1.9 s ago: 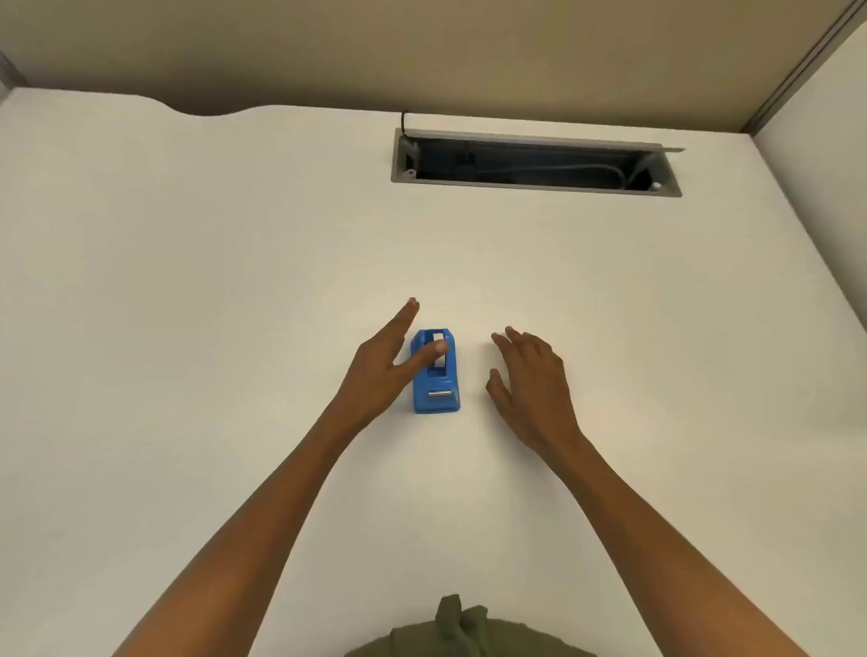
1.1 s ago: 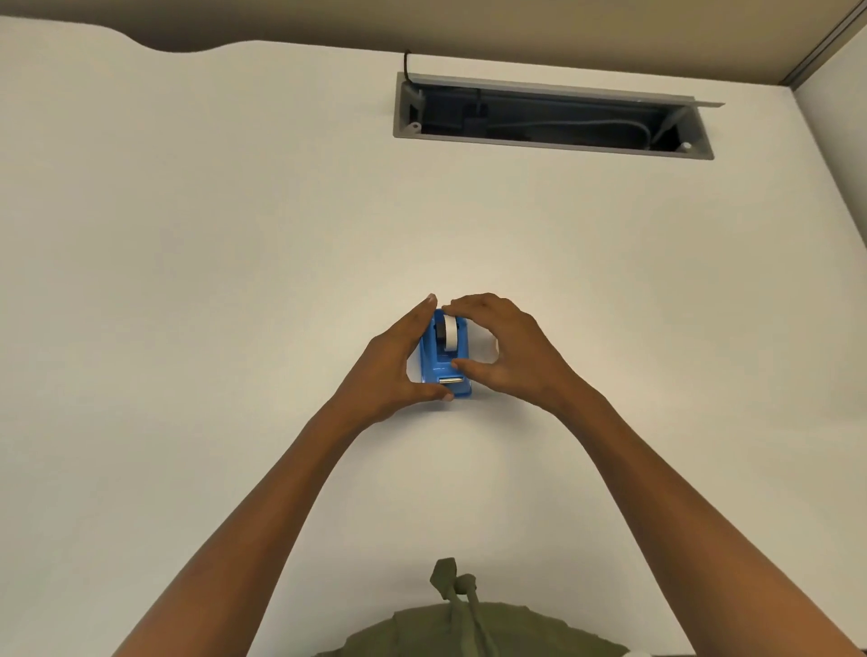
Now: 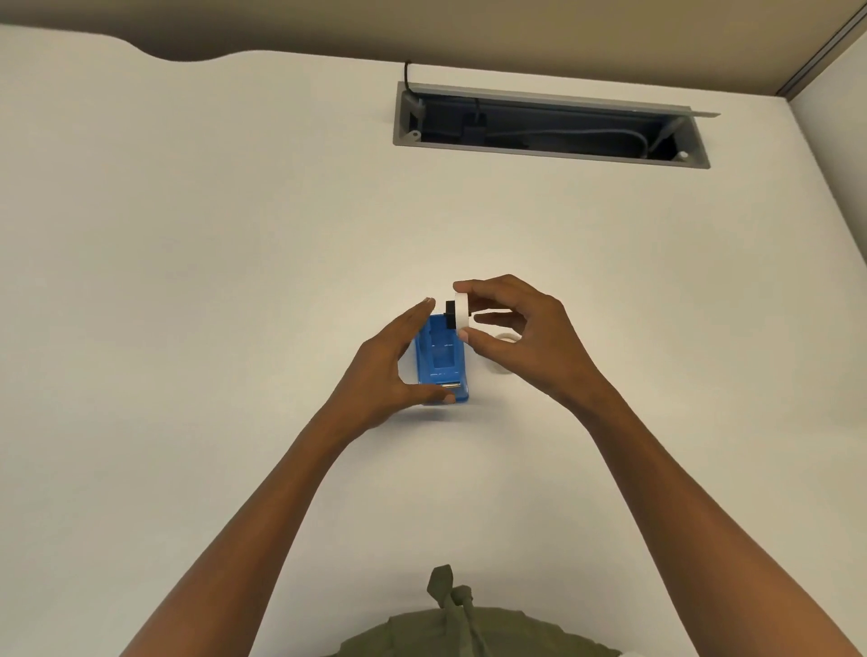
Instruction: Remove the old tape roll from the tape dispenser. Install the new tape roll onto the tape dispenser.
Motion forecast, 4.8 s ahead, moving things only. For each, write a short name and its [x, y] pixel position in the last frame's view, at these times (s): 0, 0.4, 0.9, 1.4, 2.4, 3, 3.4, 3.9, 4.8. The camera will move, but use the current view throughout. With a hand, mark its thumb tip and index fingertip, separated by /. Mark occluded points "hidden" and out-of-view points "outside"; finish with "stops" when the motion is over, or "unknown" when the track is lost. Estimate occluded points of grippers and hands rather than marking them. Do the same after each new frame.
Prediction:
empty white tape roll core: [462, 312] [469, 314] [483, 325] [486, 325] [496, 337] [495, 307] [471, 276] [444, 268] [443, 273]
black dispenser spindle: [451, 314] [456, 319] [468, 325] [471, 325] [476, 338] [463, 337] [454, 338] [430, 329] [434, 351]
left hand: [455, 390]/[433, 298] [452, 330]/[452, 300] [475, 348]/[469, 309] [475, 340]/[471, 311] [471, 349]/[478, 321] [458, 348]/[460, 319] [455, 348]/[458, 322] [429, 339]/[426, 317] [441, 364]/[431, 336]
right hand: [462, 330]/[457, 286] [467, 334]/[466, 291] [484, 333]/[477, 307] [488, 339]/[479, 301] [492, 362]/[486, 307] [497, 324]/[496, 274] [466, 288]/[469, 257] [445, 282]/[447, 252] [501, 386]/[476, 345]

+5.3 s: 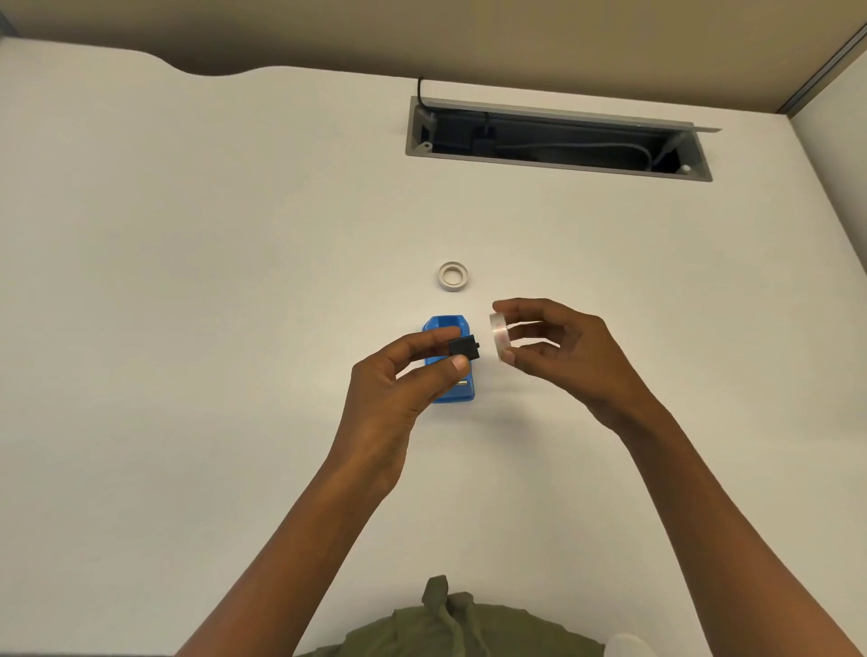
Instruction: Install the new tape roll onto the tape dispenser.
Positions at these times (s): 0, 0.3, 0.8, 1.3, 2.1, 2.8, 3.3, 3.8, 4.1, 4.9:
black dispenser spindle: [462, 348] [474, 345] [478, 343] [476, 350] [460, 333] [445, 331] stops
full clear tape roll: [500, 335] [490, 343] [494, 343] [489, 351] [469, 335] [453, 333] stops
left hand: [469, 364]/[463, 332] [482, 358]/[475, 326] [483, 357]/[475, 328] [481, 363]/[475, 333] [460, 336]/[446, 303] [442, 332]/[412, 305] [437, 353]/[435, 312] [452, 356]/[451, 316] [456, 353]/[446, 297] [455, 347]/[444, 304]
right hand: [500, 351]/[496, 307] [497, 361]/[487, 310] [497, 368]/[492, 315] [490, 373]/[488, 333] [467, 355]/[469, 311] [450, 349]/[451, 309] [450, 348]/[450, 310] [449, 347]/[447, 309] [452, 341]/[463, 288] [473, 347]/[454, 330]

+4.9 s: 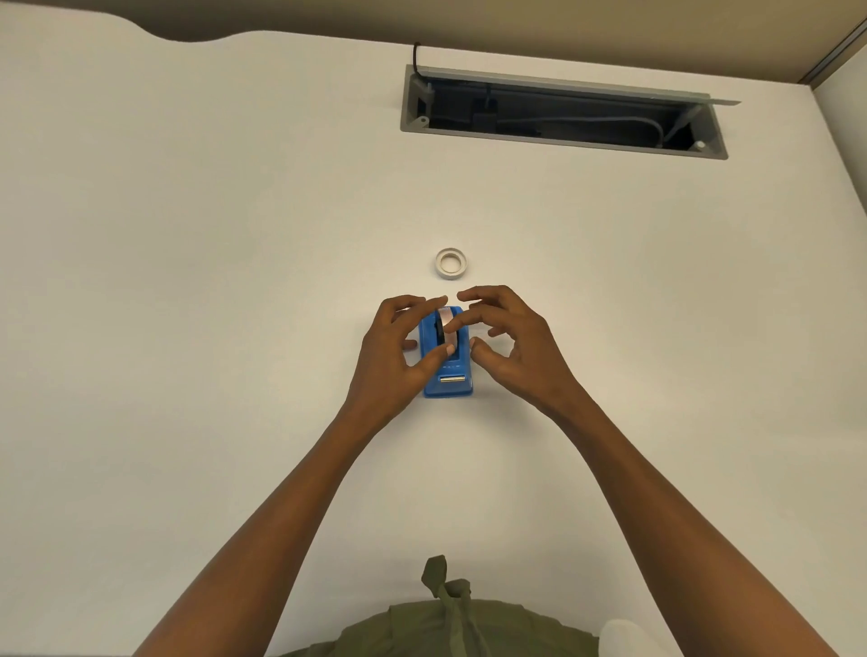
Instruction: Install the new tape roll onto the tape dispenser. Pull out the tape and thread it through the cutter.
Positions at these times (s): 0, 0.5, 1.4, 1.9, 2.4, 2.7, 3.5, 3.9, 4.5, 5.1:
right hand: [471, 342]/[451, 323] [467, 339]/[448, 308] [457, 326]/[457, 291] [471, 335]/[454, 310] [465, 333]/[452, 301] [454, 331]/[452, 298] [464, 334]/[450, 307] [464, 332]/[448, 300] [467, 329]/[451, 309] [454, 329]/[445, 303]

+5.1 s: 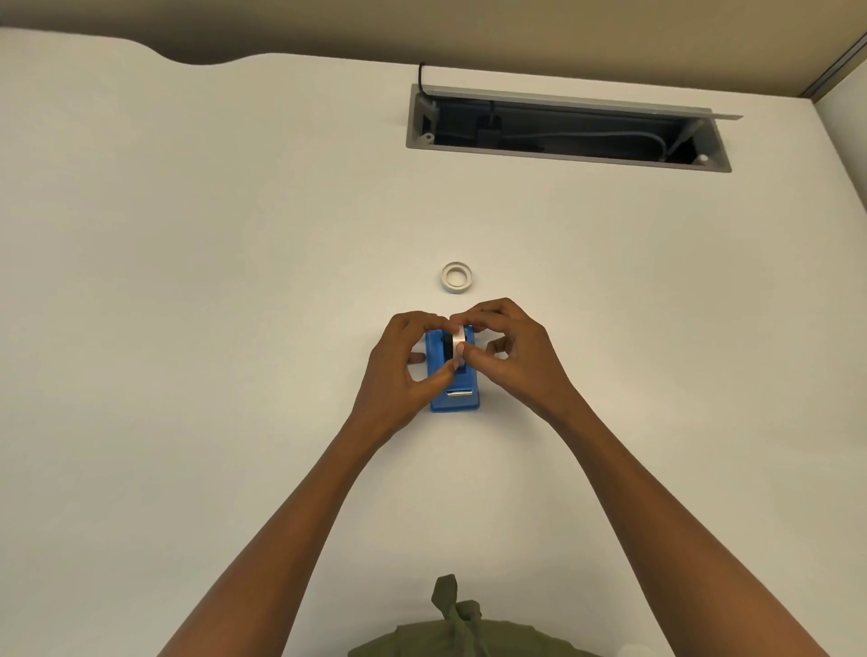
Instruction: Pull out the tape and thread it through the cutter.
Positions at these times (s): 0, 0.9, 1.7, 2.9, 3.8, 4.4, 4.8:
right hand: [460, 343]/[452, 317] [464, 330]/[461, 308] [469, 336]/[455, 313] [463, 320]/[460, 311] [459, 335]/[457, 331] stops

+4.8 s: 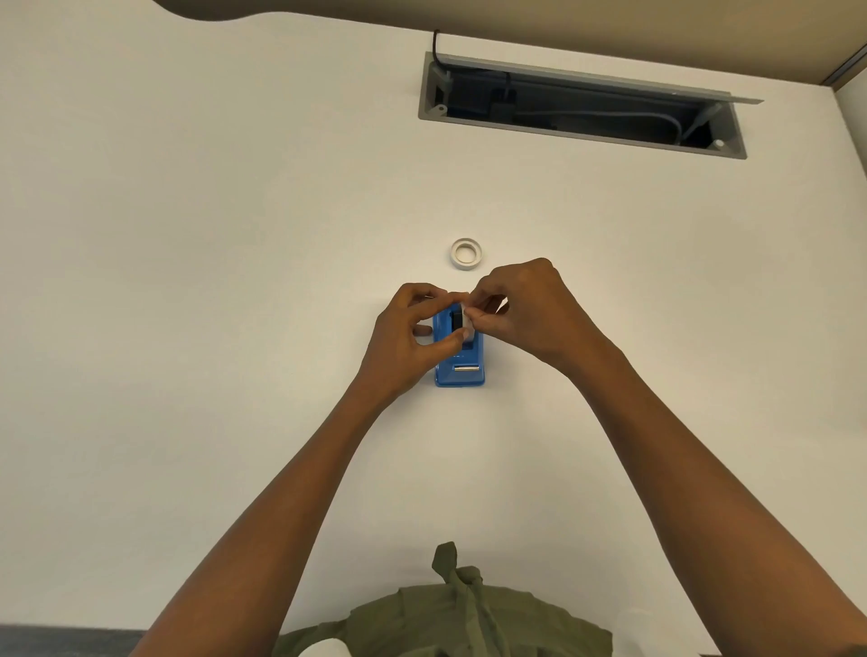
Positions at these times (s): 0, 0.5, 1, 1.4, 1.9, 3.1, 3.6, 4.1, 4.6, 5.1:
right hand: [470, 308]/[468, 307] [475, 327]/[470, 311] [477, 314]/[474, 312] [471, 324]/[474, 312] [466, 310]/[470, 310] [476, 317]/[474, 318] [474, 313]/[471, 310] [473, 309]/[473, 311] [472, 306]/[477, 297] [476, 319]/[467, 297]

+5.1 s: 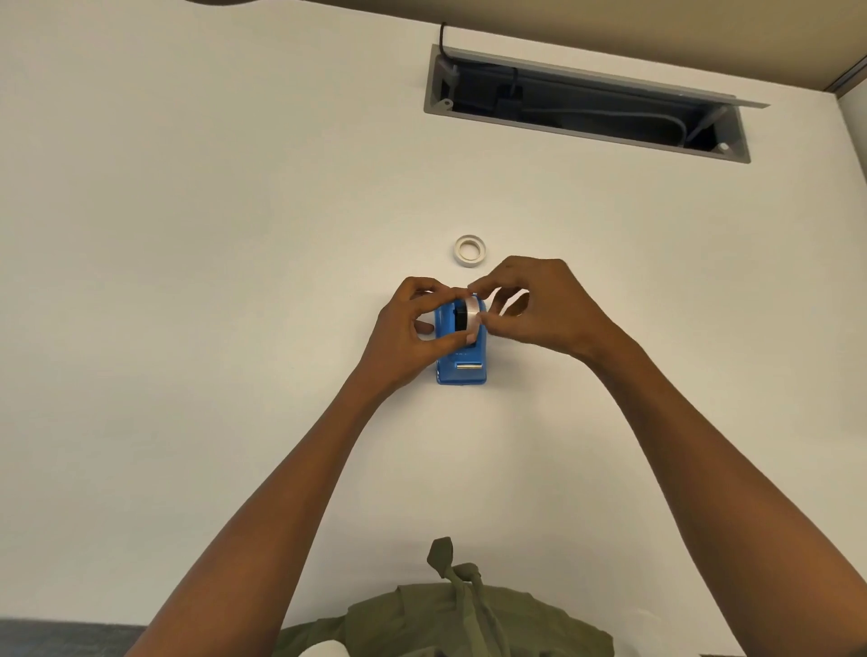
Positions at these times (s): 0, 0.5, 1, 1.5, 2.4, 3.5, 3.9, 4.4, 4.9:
right hand: [480, 317]/[471, 295] [482, 323]/[477, 309] [483, 326]/[480, 309] [479, 323]/[479, 309] [481, 323]/[479, 309] [484, 311]/[479, 310] [486, 317]/[486, 315] [484, 314]/[477, 309] [482, 327]/[476, 309]

